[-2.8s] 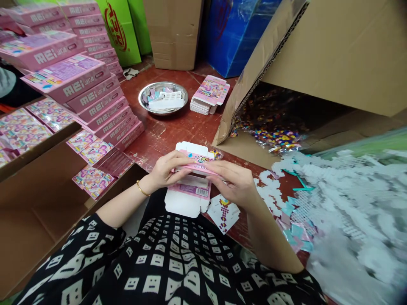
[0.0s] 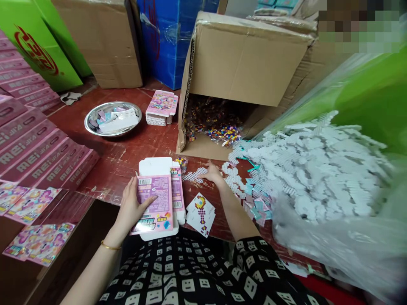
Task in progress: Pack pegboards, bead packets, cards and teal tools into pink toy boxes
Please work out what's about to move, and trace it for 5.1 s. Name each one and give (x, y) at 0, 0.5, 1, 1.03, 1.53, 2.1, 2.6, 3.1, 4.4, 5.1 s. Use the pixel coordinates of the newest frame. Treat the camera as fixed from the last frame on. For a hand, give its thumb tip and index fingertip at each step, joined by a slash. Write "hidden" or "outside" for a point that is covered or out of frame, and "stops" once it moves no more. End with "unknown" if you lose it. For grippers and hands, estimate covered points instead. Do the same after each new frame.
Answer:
white pegboard: (195, 175) (196, 181) (192, 192) (191, 199) (185, 190) (178, 191) (176, 179) (180, 185) (195, 209) (184, 210)
white pattern card: (201, 213) (201, 213) (201, 213) (201, 213) (201, 213) (202, 214) (207, 202) hidden (197, 184) (184, 187)
left hand: (154, 196)/(138, 176) (154, 195)/(141, 177) (181, 200)/(176, 178) (185, 202)/(183, 182) (184, 199)/(182, 200) (179, 199)/(176, 201) (177, 191)/(177, 186) (178, 192)/(178, 188) (193, 185)/(192, 178) (187, 194)/(182, 187)
right hand: (198, 176)/(205, 167) (200, 186)/(206, 176) (208, 189)/(204, 179) (205, 193)/(201, 182) (204, 203)/(209, 201) (204, 204)/(210, 207) (214, 196)/(220, 205) unknown

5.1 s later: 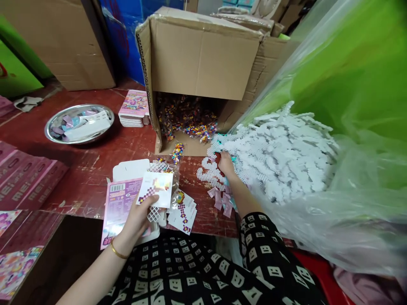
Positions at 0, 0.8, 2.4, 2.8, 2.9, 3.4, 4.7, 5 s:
pink toy box: (124, 210) (124, 210) (122, 189) (134, 189) (132, 187) (122, 196) (110, 208) (119, 206)
white pegboard: (157, 212) (157, 215) (133, 112) (153, 179) (143, 166) hidden hidden hidden
white pattern card: (156, 189) (159, 190) (128, 147) (150, 189) (138, 182) hidden hidden hidden
clear packet of colourful beads: (167, 171) (159, 169) (125, 139) (147, 172) (145, 153) hidden hidden hidden
teal plastic tool: hidden (169, 185) (143, 141) (156, 190) (147, 183) hidden hidden hidden
left hand: (159, 195)/(156, 189) (157, 192)/(155, 179) (117, 220)/(106, 198) (126, 220)/(115, 200) (128, 217)/(116, 199) (128, 204)/(119, 189) (102, 215)/(105, 205) (106, 223)/(108, 211)
right hand: (221, 159)/(219, 152) (182, 171)/(177, 166) (136, 144)/(146, 115) (152, 189)/(153, 163) (151, 183)/(153, 160) (132, 192)/(121, 184) (135, 204)/(107, 201) (136, 209)/(112, 205)

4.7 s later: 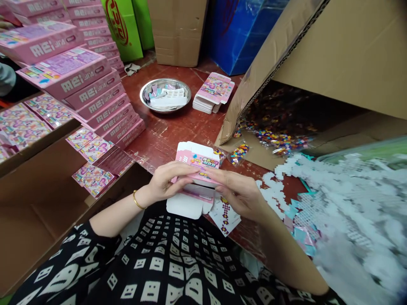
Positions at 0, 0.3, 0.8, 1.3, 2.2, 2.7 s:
pink toy box: (198, 180) (203, 181) (197, 178) (125, 88) (31, 33) hidden
left hand: (191, 182)/(199, 175) (191, 190)/(197, 181) (190, 189)/(183, 166) (84, 95)/(87, 93) (80, 71)/(46, 49) (167, 168)/(164, 156)
right hand: (216, 186)/(202, 173) (212, 190)/(200, 178) (209, 181)/(208, 180) (223, 181)/(234, 168) (209, 198)/(205, 195) (234, 220)/(234, 210)

